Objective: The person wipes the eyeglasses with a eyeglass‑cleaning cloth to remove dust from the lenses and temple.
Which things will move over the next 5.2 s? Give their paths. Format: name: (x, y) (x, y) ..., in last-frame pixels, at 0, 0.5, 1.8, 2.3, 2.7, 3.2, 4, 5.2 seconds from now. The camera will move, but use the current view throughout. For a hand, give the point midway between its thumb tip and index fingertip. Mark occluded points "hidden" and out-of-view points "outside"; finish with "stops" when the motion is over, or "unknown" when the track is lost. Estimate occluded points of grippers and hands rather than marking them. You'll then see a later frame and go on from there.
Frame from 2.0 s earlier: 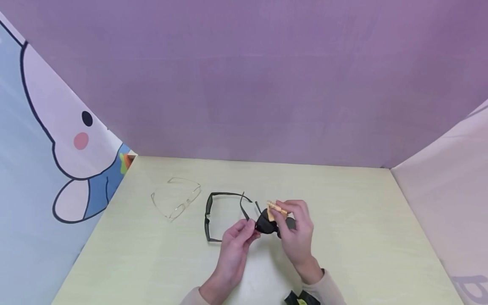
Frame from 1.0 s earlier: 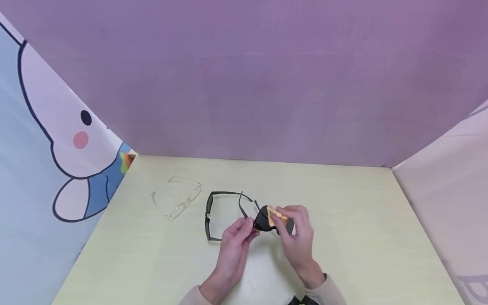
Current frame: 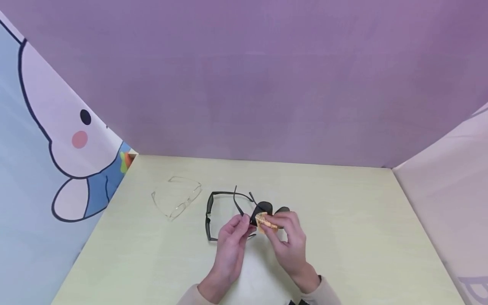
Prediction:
orange cleaning cloth: (265, 221) (285, 210) (292, 207) (297, 204) (284, 210) (294, 207) (297, 205) (285, 211)
right hand: (266, 222) (284, 208) (289, 208) (294, 205) (281, 212) (290, 208) (294, 206) (282, 213)

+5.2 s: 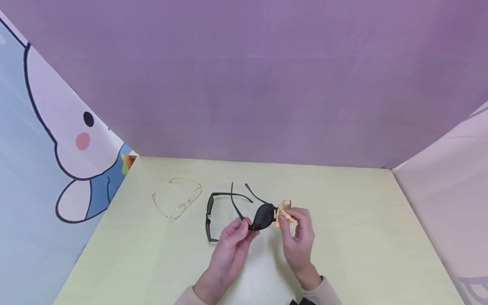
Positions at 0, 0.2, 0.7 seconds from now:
orange cleaning cloth: (284, 212) (292, 204) (284, 213)
right hand: (282, 214) (289, 205) (281, 215)

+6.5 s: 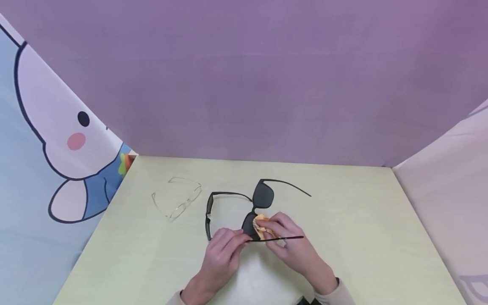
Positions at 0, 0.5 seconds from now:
orange cleaning cloth: (263, 226) (276, 226)
right hand: (259, 230) (271, 225)

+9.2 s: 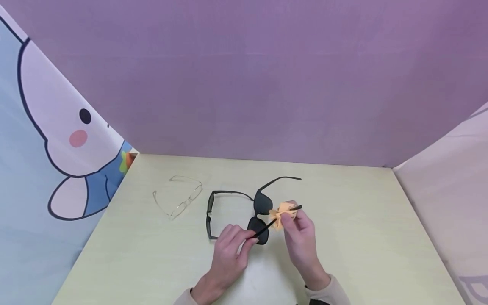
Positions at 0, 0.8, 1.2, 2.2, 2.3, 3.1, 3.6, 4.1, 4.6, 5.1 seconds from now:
black sunglasses with thin temples: (260, 216) (259, 217) (258, 216) (273, 225) (274, 225) (271, 226) (274, 229) (277, 233) (273, 229) (272, 232)
orange cleaning cloth: (283, 214) (266, 230) (290, 202) (285, 196) (285, 194) (282, 194) (283, 197) (299, 189) (280, 199) (295, 192)
left hand: (256, 237) (254, 237) (251, 238) (264, 249) (265, 251) stops
right hand: (278, 213) (261, 231) (283, 205) (280, 196) (280, 194) (277, 196) (276, 197) (291, 188) (276, 201) (287, 190)

